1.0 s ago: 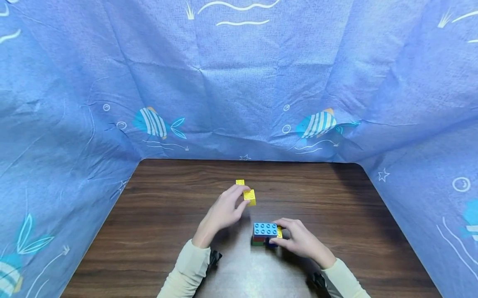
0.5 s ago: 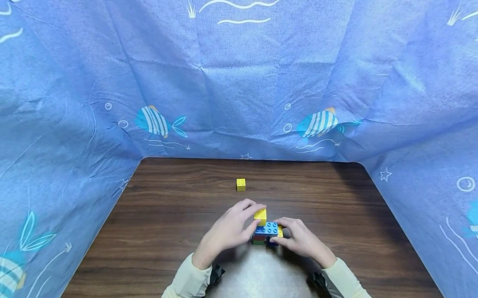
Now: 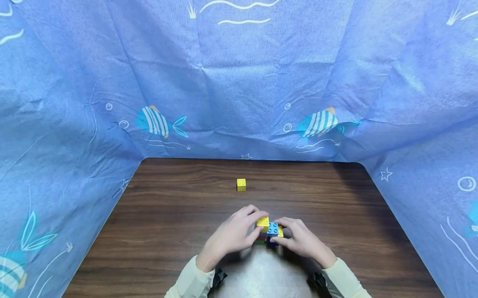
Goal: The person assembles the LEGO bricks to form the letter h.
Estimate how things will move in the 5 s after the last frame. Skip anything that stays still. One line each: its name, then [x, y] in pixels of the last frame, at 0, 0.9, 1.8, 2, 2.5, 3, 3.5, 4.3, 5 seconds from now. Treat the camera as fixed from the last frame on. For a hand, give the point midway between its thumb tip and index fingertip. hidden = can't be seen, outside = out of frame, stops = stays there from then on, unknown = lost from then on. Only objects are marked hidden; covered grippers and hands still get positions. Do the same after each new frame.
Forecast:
left hand: [266, 224] [265, 224] [265, 226] [265, 225] [265, 226] [266, 227] [265, 228] [257, 205] [245, 186]

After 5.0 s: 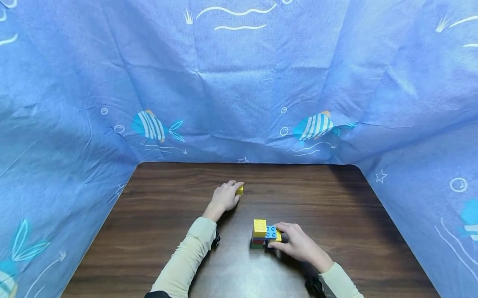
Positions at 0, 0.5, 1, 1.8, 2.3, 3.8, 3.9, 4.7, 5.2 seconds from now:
yellow square LEGO brick: [240, 190] [240, 191] [237, 185] [261, 218] [262, 222] [261, 223] [261, 222] [260, 221] [257, 209]
left hand: [242, 189] [240, 190] [238, 184] [264, 217] [264, 221] [265, 223] [263, 222] [257, 234] [253, 228]

